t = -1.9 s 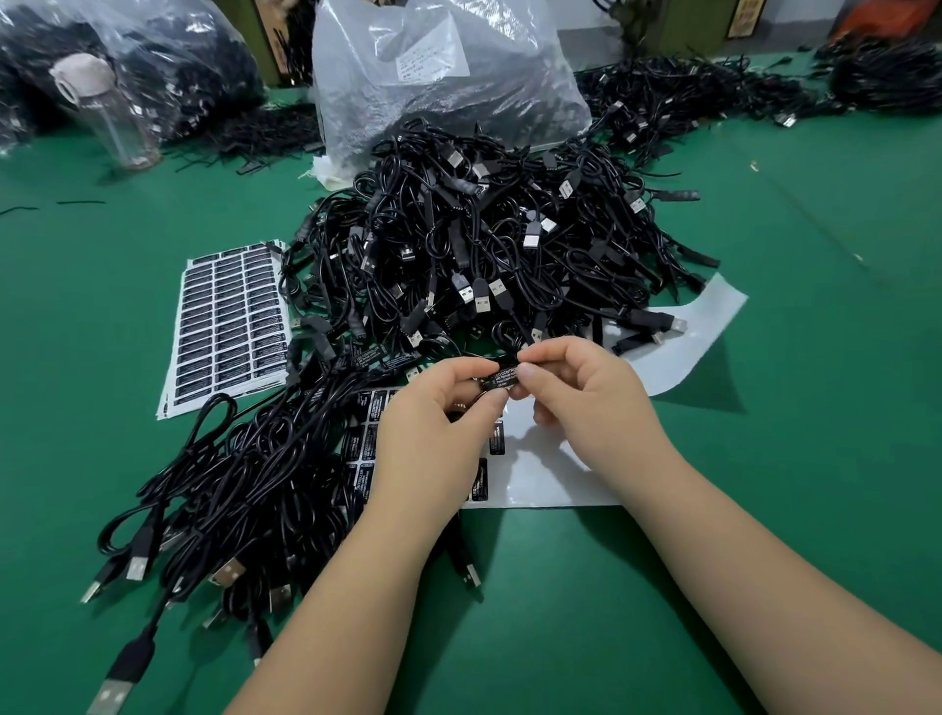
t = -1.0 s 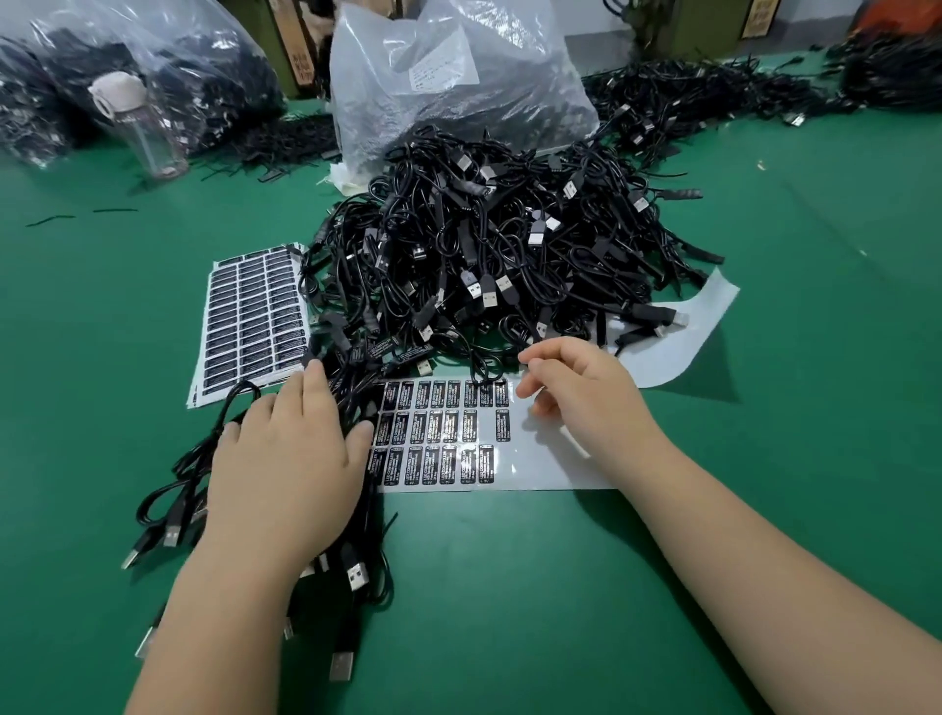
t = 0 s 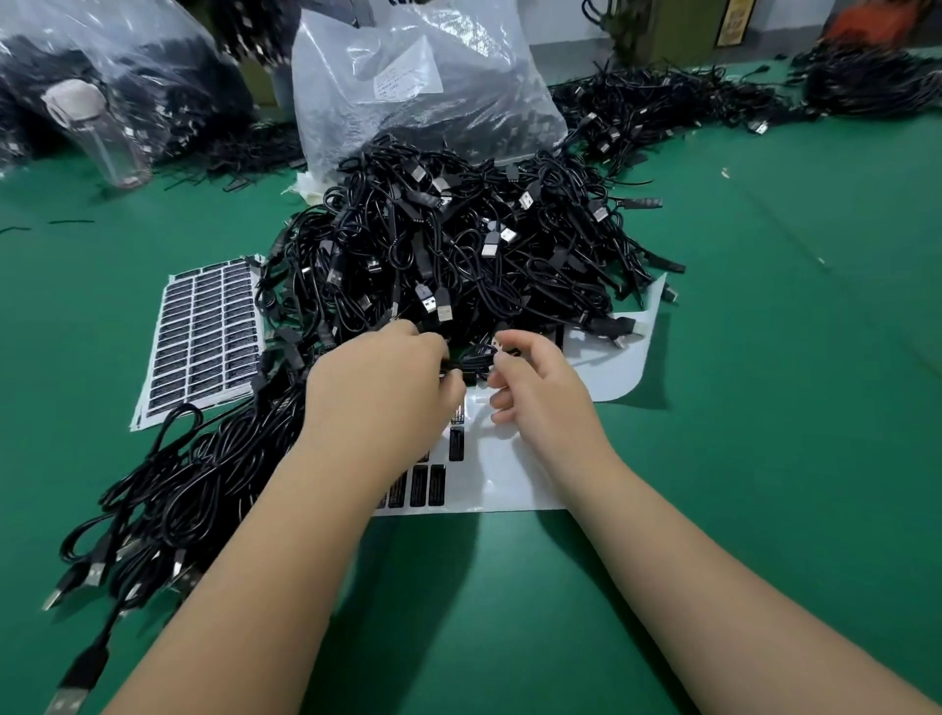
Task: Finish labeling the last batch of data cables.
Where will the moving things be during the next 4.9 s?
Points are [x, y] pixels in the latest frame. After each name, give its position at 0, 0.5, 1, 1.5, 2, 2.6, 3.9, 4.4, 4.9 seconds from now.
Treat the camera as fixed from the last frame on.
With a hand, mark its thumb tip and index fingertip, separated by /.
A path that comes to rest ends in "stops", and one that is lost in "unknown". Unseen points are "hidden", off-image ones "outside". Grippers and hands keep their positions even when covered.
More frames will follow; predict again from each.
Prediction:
black bundled USB cable: [471, 363] [490, 466] [402, 533] [414, 546] [414, 551] [418, 554] [422, 559] stops
left hand: [457, 350]/[440, 353] [469, 422]/[482, 422] [410, 376]/[410, 415] [461, 389]/[482, 427] [438, 395]/[451, 389] [404, 394]/[418, 405] stops
right hand: [498, 351]/[492, 330] [470, 365]/[463, 379] [448, 388]/[439, 378] [469, 376]/[456, 366] [455, 393]/[449, 380] [443, 467]/[442, 419] [437, 442]/[442, 441] [427, 464]/[430, 456] [450, 425]/[454, 440]

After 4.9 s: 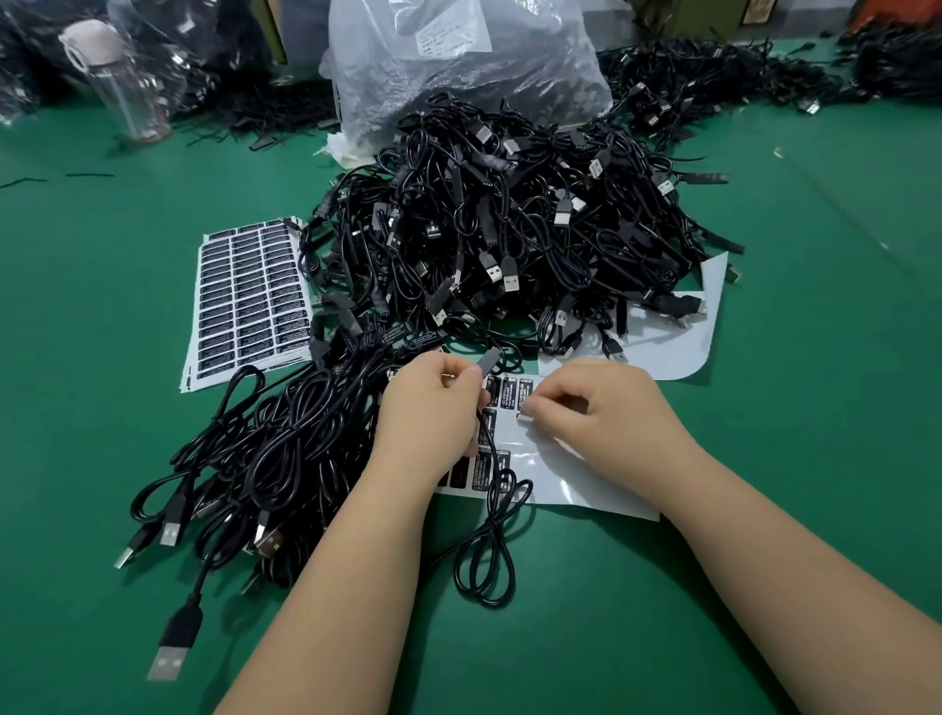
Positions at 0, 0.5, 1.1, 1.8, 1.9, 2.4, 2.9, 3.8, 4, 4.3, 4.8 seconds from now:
black bundled USB cable: [493, 531] [516, 532] [515, 528] [515, 527] [516, 530] [503, 544] [488, 514] [489, 514] [489, 513] [492, 514] [497, 521]
partly used white sheet of black labels: [518, 442] [539, 440] stops
small black printed label: [525, 414] [541, 381] [544, 366] [540, 380] [558, 358] [563, 305] [568, 301] [539, 349] [535, 352] [532, 355] [536, 362]
left hand: [467, 366]/[482, 376] [495, 370]/[509, 379] [501, 364]/[511, 371] [498, 368]/[510, 375] [502, 367]/[516, 377] [548, 383]/[556, 363] [533, 361]/[537, 330] [534, 358]/[519, 334] [534, 359]/[519, 335] [536, 360]/[520, 335] [518, 364]/[533, 360]
right hand: [521, 398]/[521, 413] [551, 360]/[546, 385] [540, 355]/[528, 360] [546, 359]/[546, 374] [564, 335]/[566, 338] [552, 347]/[573, 300] [561, 340]/[573, 298] [570, 337]/[550, 330] [564, 341]/[546, 334] [545, 341]/[543, 345] [544, 344]/[545, 352]

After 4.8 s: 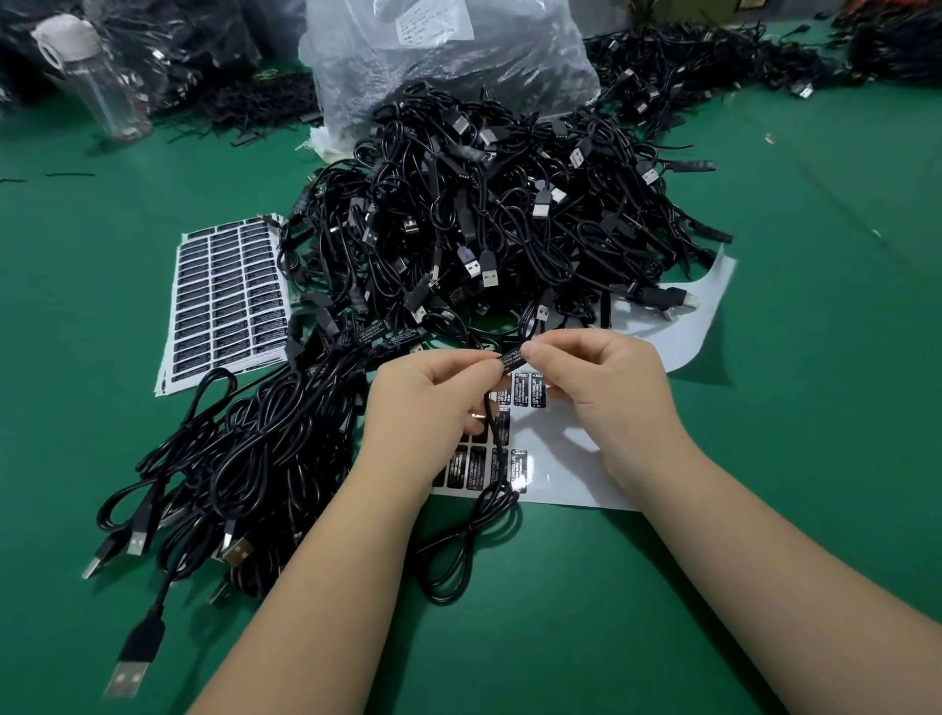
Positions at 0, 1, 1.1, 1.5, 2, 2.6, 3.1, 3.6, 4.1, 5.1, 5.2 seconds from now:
black bundled USB cable: [474, 523] [478, 522] [477, 522] [470, 515] [469, 514] [260, 448] [302, 460] [290, 464] [274, 470] stops
small black printed label: [512, 360] [515, 357] [518, 357] [519, 340] [520, 339] hidden hidden hidden hidden hidden hidden
small black printed label: hidden hidden hidden hidden [541, 391] [541, 391] [541, 391] [541, 391] [541, 391] [540, 385] [548, 357]
left hand: [495, 362]/[510, 358] [513, 360]/[538, 342] [513, 365]/[537, 345] [490, 354]/[511, 336] [507, 359]/[509, 328] [251, 285]/[268, 318] [286, 279]/[298, 277] [446, 292]/[452, 271] [570, 442]/[508, 357] stops
right hand: [521, 340]/[521, 349] [510, 334]/[512, 349] [519, 331]/[513, 337] [509, 349]/[510, 324] [543, 323]/[513, 319] [559, 317]/[530, 330] [557, 326]/[529, 339] [577, 313]/[550, 324] [533, 418]/[523, 372] [536, 370]/[529, 382] [556, 333]/[547, 354]

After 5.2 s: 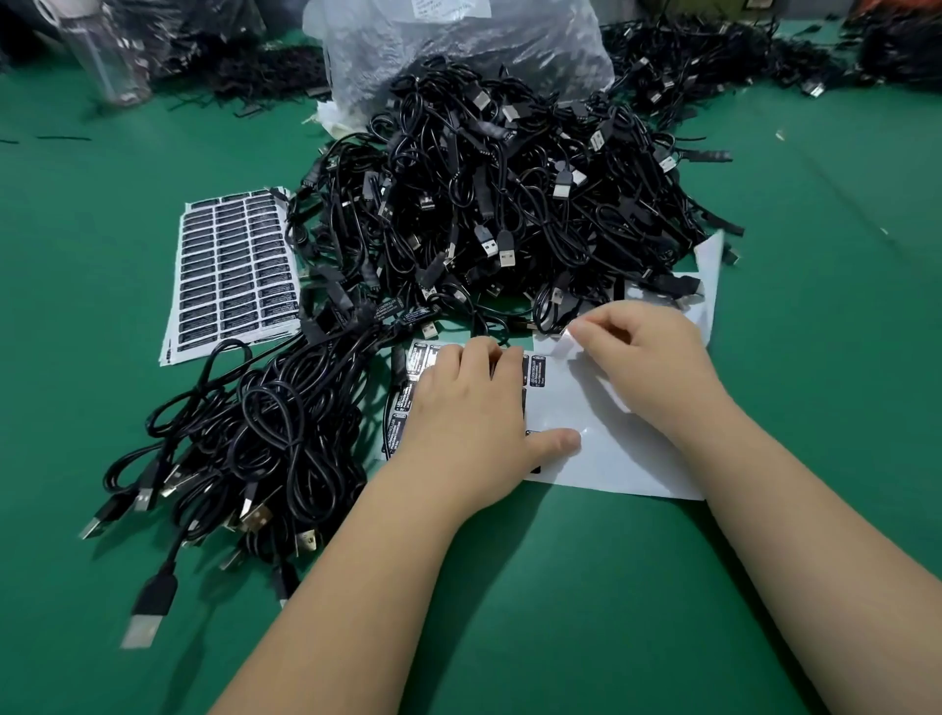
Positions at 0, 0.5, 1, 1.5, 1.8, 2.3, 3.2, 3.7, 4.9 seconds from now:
black bundled USB cable: hidden hidden hidden hidden [522, 136] [532, 321] [515, 455] [497, 484] [494, 488]
partly used white sheet of black labels: [539, 419] [566, 423] stops
small black printed label: [565, 339] [552, 322] [560, 322] [618, 319] [599, 306] [617, 228] [595, 283] [592, 249] [562, 313]
left hand: [580, 418]/[521, 333] [556, 327]/[579, 329] [549, 321]/[571, 334] [547, 133]/[553, 118] [521, 125]/[498, 125] [552, 321]/[547, 319] [491, 280]/[543, 305] [570, 325]/[577, 295] [564, 320]/[557, 296]
right hand: [573, 315]/[563, 336] [560, 316]/[547, 321] [569, 304]/[566, 312] [612, 272]/[624, 306] [611, 274]/[600, 300] [664, 251]/[620, 230] [677, 267]/[608, 286] [576, 300]/[601, 249] [572, 298]/[575, 306]

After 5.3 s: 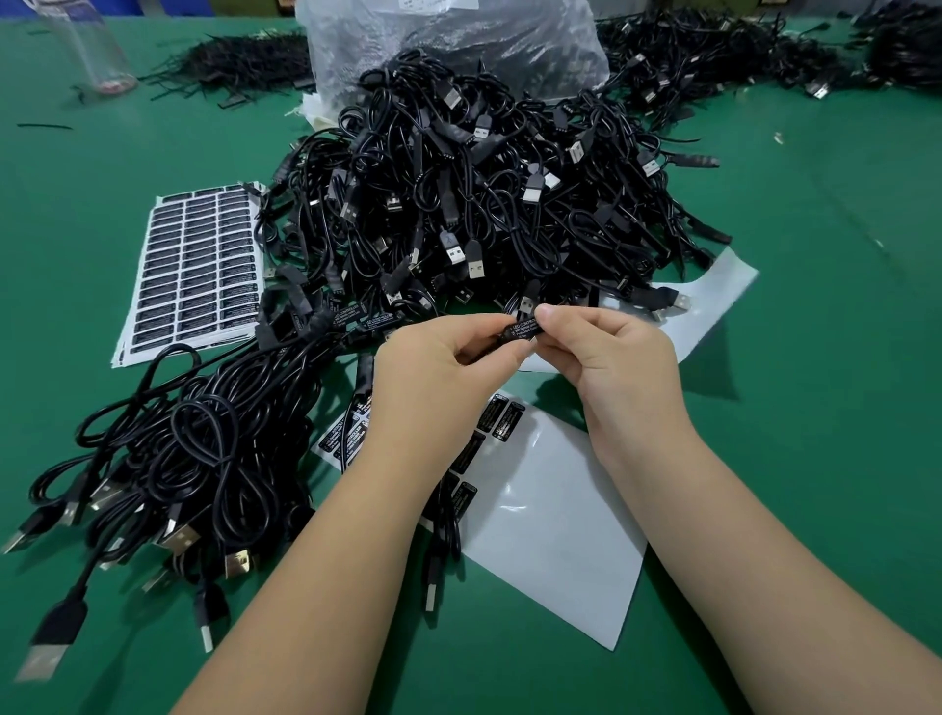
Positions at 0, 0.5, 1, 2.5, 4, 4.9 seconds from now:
black bundled USB cable: [445, 509] [458, 512] [470, 515] [469, 507] [469, 509] [278, 497]
small black printed label: [521, 329] [518, 330] [527, 333] [523, 309] [529, 307] hidden
left hand: [528, 339]/[521, 311] [500, 332]/[523, 319] [513, 338]/[537, 324] [517, 321]/[529, 299] [517, 314]/[545, 299] [353, 264]/[333, 321]
right hand: [536, 311]/[534, 317] [528, 314]/[528, 318] [539, 313]/[539, 317] [532, 304]/[526, 279] [552, 295]/[531, 280] [514, 312]/[492, 309]

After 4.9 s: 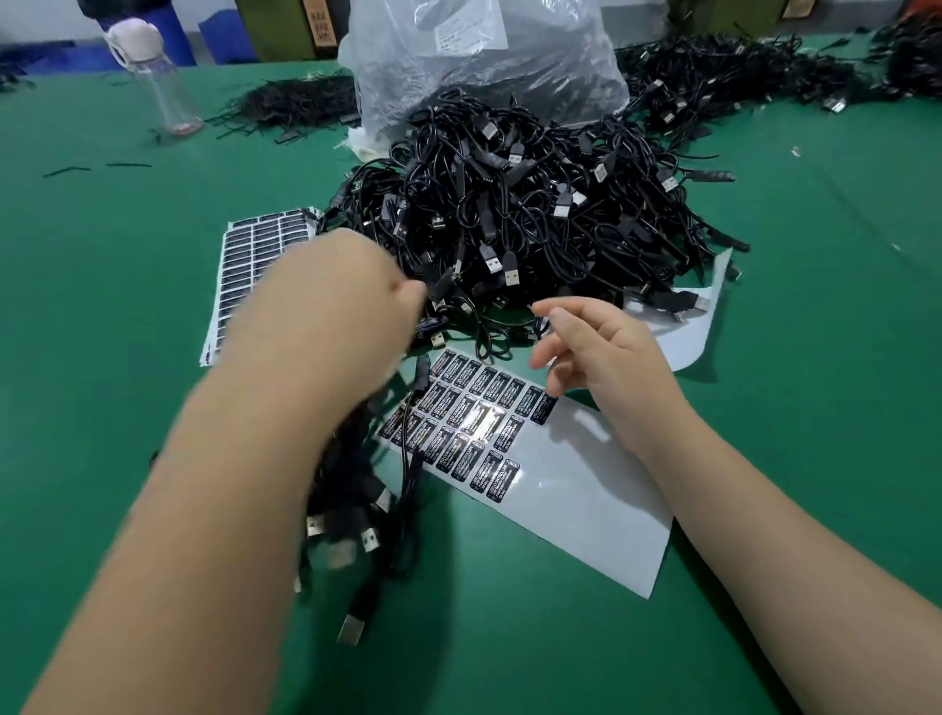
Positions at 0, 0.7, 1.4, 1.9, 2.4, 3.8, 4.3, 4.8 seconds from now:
black bundled USB cable: hidden [484, 198] [508, 278] [522, 288] [537, 306] [439, 510] [424, 516] [423, 521]
partly used white sheet of black labels: [527, 464] [533, 420] [533, 428] [533, 428] [533, 428] [544, 421] [539, 437] [538, 434]
left hand: [415, 271]/[397, 319] [483, 169]/[447, 213] [522, 315]/[498, 345] [509, 288]/[492, 191] [485, 238]/[472, 179] [526, 386]/[458, 379] [520, 407]/[451, 403] [518, 402]/[452, 399]
right hand: [547, 311]/[529, 309] [500, 389]/[494, 367] [519, 350]/[543, 247] [560, 306]/[536, 287] [615, 318]/[639, 348] [518, 396]/[522, 359] [514, 405]/[519, 364] [517, 391]/[521, 399]

